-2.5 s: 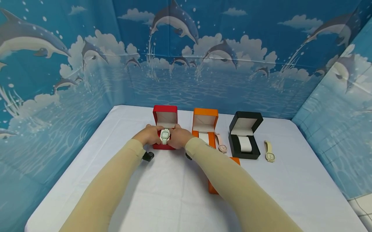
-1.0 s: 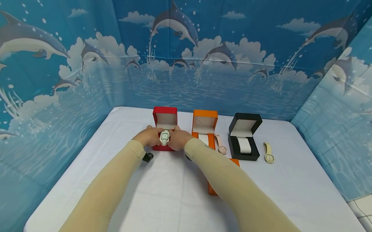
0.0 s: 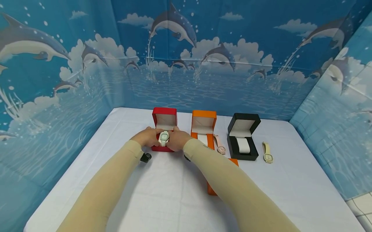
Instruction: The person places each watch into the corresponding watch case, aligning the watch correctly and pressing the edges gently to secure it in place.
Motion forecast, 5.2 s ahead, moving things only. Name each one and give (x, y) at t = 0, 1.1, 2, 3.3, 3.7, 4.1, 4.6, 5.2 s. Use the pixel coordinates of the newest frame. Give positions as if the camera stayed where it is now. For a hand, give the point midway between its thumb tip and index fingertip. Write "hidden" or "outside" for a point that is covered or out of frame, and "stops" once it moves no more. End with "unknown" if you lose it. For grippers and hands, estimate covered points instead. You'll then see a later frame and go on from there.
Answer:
left hand: (168, 138) (157, 119) (162, 108) (162, 110) (162, 111) (162, 113) (162, 114) (161, 116)
right hand: (175, 140) (176, 128) (178, 110) (178, 112) (178, 113) (177, 114) (177, 115) (177, 118)

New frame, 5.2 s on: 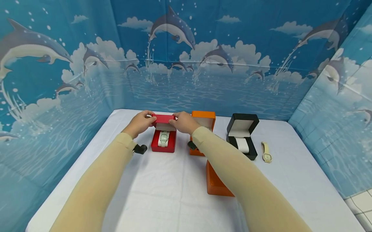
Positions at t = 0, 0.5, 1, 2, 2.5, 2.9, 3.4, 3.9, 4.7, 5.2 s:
left hand: (161, 117) (161, 118) (161, 120) (160, 123) (160, 126) (160, 127) (160, 130) (159, 135) stops
right hand: (177, 118) (176, 120) (176, 122) (175, 126) (175, 130) (175, 131) (175, 132) (175, 139) (177, 145) (177, 144)

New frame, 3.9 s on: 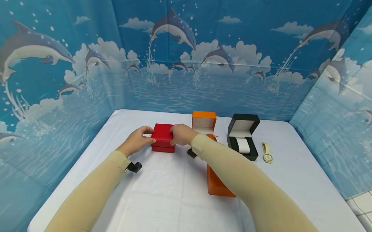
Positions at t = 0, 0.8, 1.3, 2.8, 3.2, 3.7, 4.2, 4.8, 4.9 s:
left hand: (160, 135) (161, 138) (161, 138) (201, 140) (205, 139) (208, 140) stops
right hand: (176, 139) (178, 144) (178, 144) (228, 143) (228, 147) (226, 150) stops

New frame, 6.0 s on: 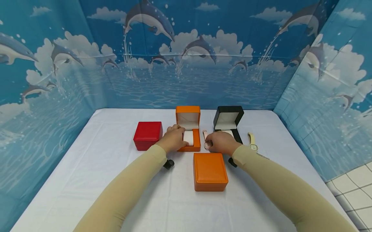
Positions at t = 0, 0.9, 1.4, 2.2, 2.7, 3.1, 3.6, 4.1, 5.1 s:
pink watch: (208, 145) (207, 145) (207, 145) (207, 145) (207, 145) (207, 143) (209, 135) (209, 132) (205, 129)
white watch cushion: (188, 137) (188, 138) (188, 137) (189, 136) (188, 136) (188, 133) (187, 130) stops
left hand: (193, 137) (193, 138) (194, 138) (194, 137) (194, 137) (193, 133) (192, 131) stops
right hand: (213, 146) (214, 148) (214, 148) (213, 147) (213, 147) (213, 145) (215, 137) (214, 135) (210, 131)

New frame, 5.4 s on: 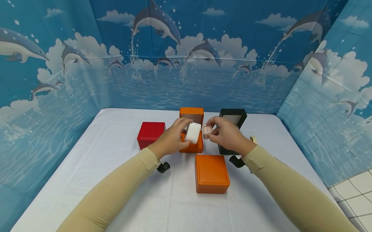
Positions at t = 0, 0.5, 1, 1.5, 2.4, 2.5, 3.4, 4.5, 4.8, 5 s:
pink watch: (207, 130) (204, 131) (203, 132) (202, 132) (199, 132) stops
right hand: (212, 132) (210, 133) (209, 134) (206, 132) stops

